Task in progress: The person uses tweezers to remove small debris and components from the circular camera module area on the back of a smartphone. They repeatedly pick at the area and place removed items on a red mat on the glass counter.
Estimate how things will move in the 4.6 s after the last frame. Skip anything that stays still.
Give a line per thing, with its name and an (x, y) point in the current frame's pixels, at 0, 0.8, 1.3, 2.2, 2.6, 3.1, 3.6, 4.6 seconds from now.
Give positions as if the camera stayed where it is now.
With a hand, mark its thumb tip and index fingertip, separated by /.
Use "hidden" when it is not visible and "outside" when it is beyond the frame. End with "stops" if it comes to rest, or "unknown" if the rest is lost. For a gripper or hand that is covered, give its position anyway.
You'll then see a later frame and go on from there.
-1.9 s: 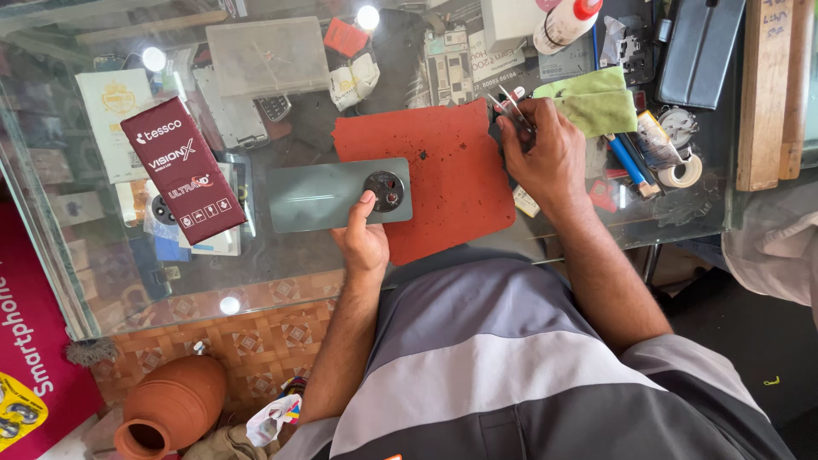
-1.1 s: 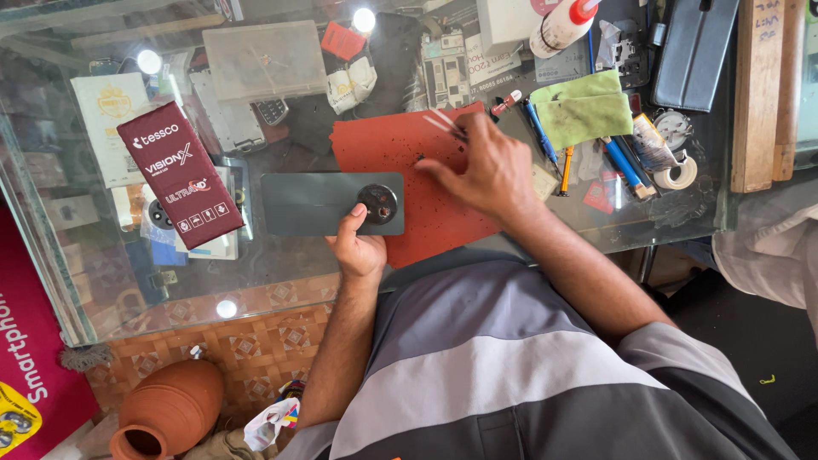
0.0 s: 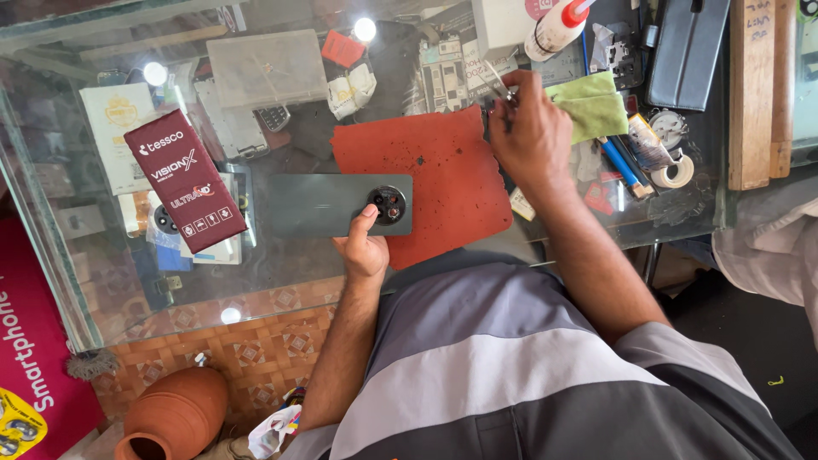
grey-green smartphone back panel: (341, 204) (352, 191) (378, 184) (387, 149) (389, 149) (386, 149) (390, 151) (346, 148)
metal tweezers: (504, 87) (499, 129) (476, 189) (470, 204) (469, 205) (466, 202) (470, 201) (474, 193)
left hand: (369, 213)/(360, 198) (395, 190)/(390, 187) (409, 198)/(399, 176) (402, 191)/(396, 175) (405, 192)/(398, 175) (397, 189)/(404, 189) (402, 192)/(409, 189) (367, 184)/(374, 181)
right hand: (493, 101)/(509, 78) (483, 144)/(507, 113) (476, 195)/(481, 183) (471, 214)/(476, 205) (471, 214)/(476, 204) (466, 212)/(469, 201) (473, 210)/(480, 199) (483, 203)/(474, 192)

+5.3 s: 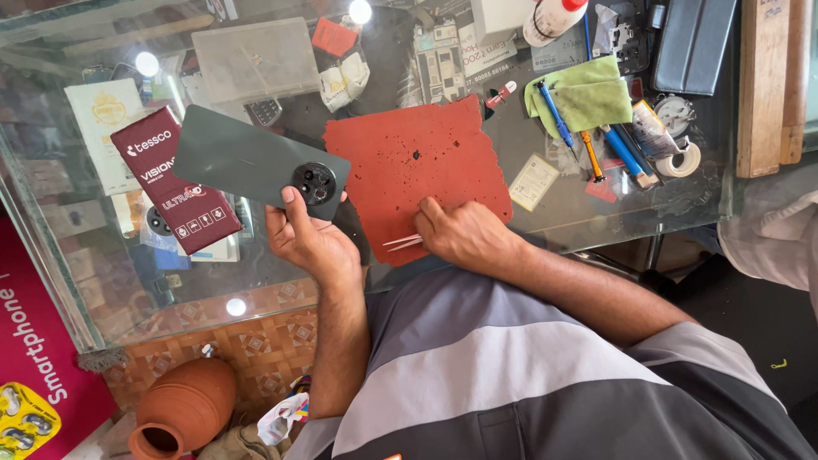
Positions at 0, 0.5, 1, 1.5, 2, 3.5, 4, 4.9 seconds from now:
grey-green smartphone back panel: (258, 162) (348, 146) (363, 150) (369, 154) (368, 153) (377, 161) (377, 168) (380, 173)
metal tweezers: (414, 239) (520, 118) (477, 202) (467, 202) (464, 200) (475, 196) (473, 198) (470, 203)
left hand: (286, 190)/(295, 184) (360, 181)/(370, 180) (383, 195)/(383, 186) (393, 200)/(392, 189) (395, 200)/(393, 184) (400, 204)/(404, 199) (411, 204)/(404, 191) (401, 201)/(400, 199)
right hand: (433, 229)/(437, 224) (522, 132)/(523, 122) (482, 211)/(486, 199) (475, 213)/(482, 198) (471, 211)/(479, 200) (483, 206)/(493, 198) (480, 208)/(487, 197) (478, 215)/(486, 206)

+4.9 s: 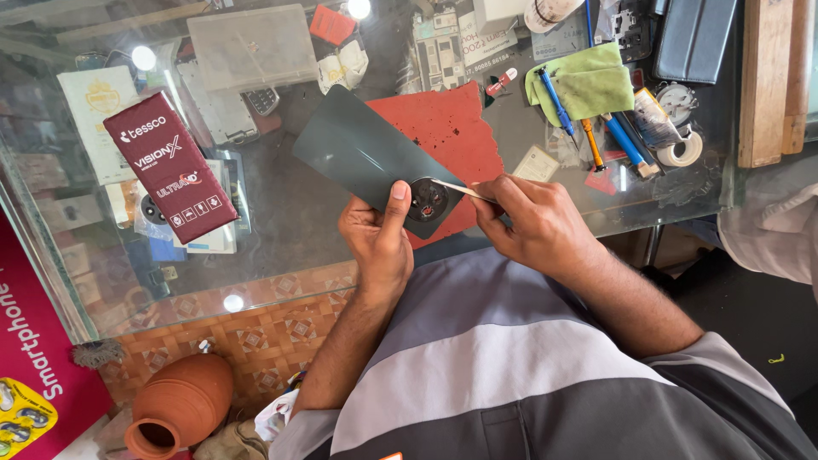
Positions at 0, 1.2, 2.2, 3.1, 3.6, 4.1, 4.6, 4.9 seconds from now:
grey-green smartphone back panel: (377, 161) (376, 143) (395, 150) (389, 150) (392, 151) (388, 155) stops
metal tweezers: (469, 192) (524, 197) (547, 218) (540, 207) (536, 207) (539, 209) (529, 210) (528, 206)
left hand: (399, 190)/(398, 188) (393, 169)/(391, 162) (414, 188)/(415, 193) (408, 185)/(411, 198) (408, 183)/(413, 194) (409, 188)/(413, 197) (402, 186)/(408, 192) (402, 185)/(406, 190)
right hand: (478, 204)/(486, 195) (523, 185)/(511, 163) (511, 209)/(524, 196) (504, 200)/(517, 191) (498, 202)/(510, 189) (495, 205)/(505, 193) stops

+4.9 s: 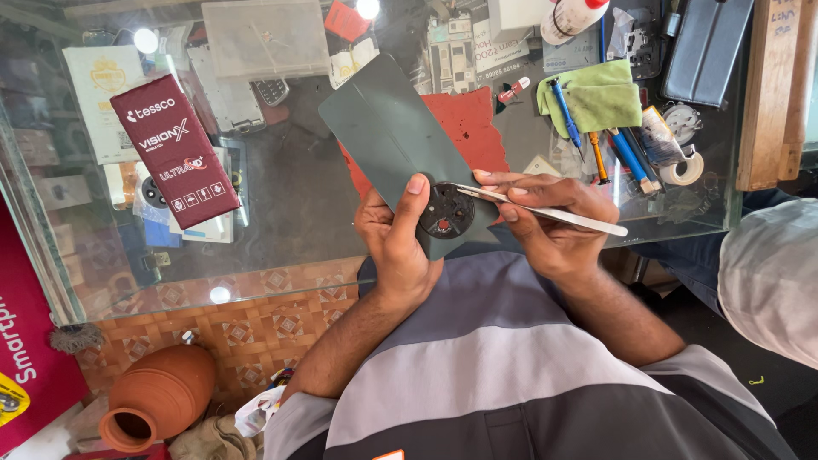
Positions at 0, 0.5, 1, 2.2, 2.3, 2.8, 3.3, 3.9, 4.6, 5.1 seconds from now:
grey-green smartphone back panel: (405, 155) (407, 154) (412, 155) (426, 164) (427, 166) (421, 166) (420, 166) (429, 168) (399, 139) (427, 150)
metal tweezers: (541, 210) (543, 207) (547, 209) (555, 215) (553, 217) (543, 217) (539, 213) (536, 213) (567, 176) (493, 187)
left hand: (416, 182)/(419, 187) (418, 183)/(419, 181) (424, 187)/(424, 191) (435, 194)/(436, 205) (436, 195)/(436, 206) (428, 193)/(431, 205) (428, 193)/(431, 205) (431, 192)/(434, 204) (415, 163)/(416, 164) (448, 182)/(441, 178)
right hand: (506, 203)/(517, 195) (507, 206)/(516, 197) (506, 212)/(513, 198) (526, 217)/(531, 206) (522, 219)/(529, 210) (513, 215)/(522, 208) (514, 214)/(521, 207) (518, 216)/(522, 204) (539, 170)/(529, 167) (466, 193)/(478, 177)

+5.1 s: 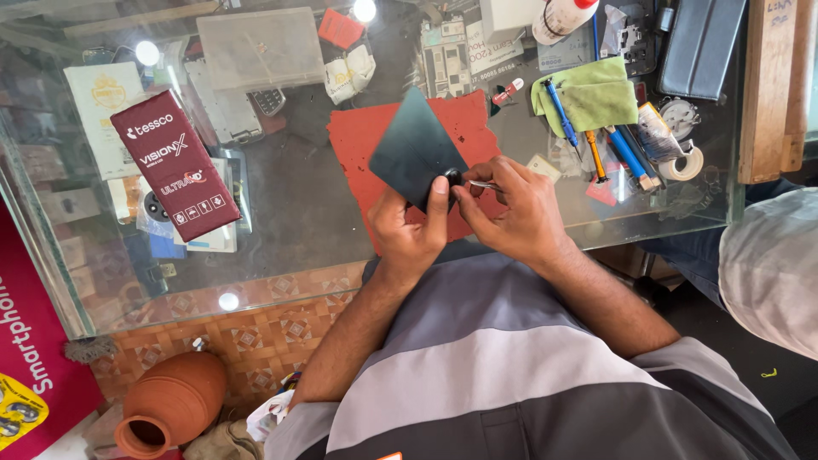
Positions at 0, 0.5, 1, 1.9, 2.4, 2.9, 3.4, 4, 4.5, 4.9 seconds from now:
metal tweezers: (487, 185) (484, 191) (508, 157) (542, 154) (526, 218) (515, 221) (519, 216) (526, 221) (514, 231) (512, 225)
left hand: (441, 183)/(434, 178) (442, 176)/(435, 180) (433, 173)/(432, 186) (410, 171)/(422, 180) (413, 178)/(426, 188) (408, 181)/(417, 205) (409, 182)/(422, 196) (414, 179)/(421, 204) (409, 176)/(416, 202) (407, 179)/(412, 208)
right hand: (460, 192)/(472, 176) (470, 182)/(483, 177) (480, 164)/(482, 170) (532, 161)/(518, 139) (500, 213)/(514, 202) (487, 216)/(501, 215) (491, 212)/(503, 210) (496, 223)/(505, 211) (481, 221)/(496, 220) (478, 218)/(496, 218)

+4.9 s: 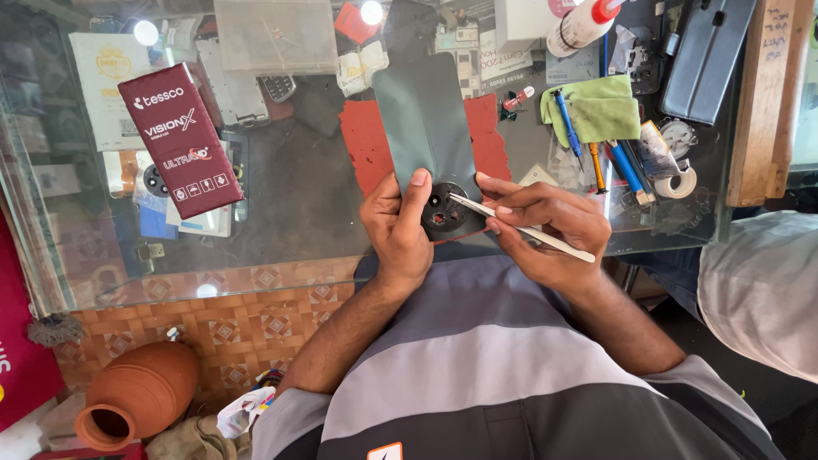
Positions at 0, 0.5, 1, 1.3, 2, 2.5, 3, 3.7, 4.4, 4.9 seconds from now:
grey-green smartphone back panel: (428, 147) (429, 146) (427, 146) (427, 147) (431, 144) (437, 150) (437, 143) (438, 148) (418, 131) (399, 125)
metal tweezers: (521, 226) (512, 231) (512, 223) (510, 222) (510, 215) (511, 216) (519, 199) (507, 195) (516, 180) (551, 167)
left hand: (420, 175)/(422, 204) (419, 173)/(429, 191) (418, 177)/(427, 199) (418, 177)/(430, 191) (412, 170)/(413, 201) (418, 171)/(413, 205) (419, 171)/(411, 208) (414, 171)/(418, 198) (415, 164)/(415, 201) (407, 150)/(404, 182)
right hand: (489, 218)/(507, 218) (483, 218)/(499, 217) (483, 217)/(498, 212) (482, 215)/(492, 212) (498, 215)/(511, 212) (499, 215)/(514, 214) (511, 200)/(519, 197) (513, 193)/(511, 195) (526, 182)/(525, 179) (558, 164)/(554, 170)

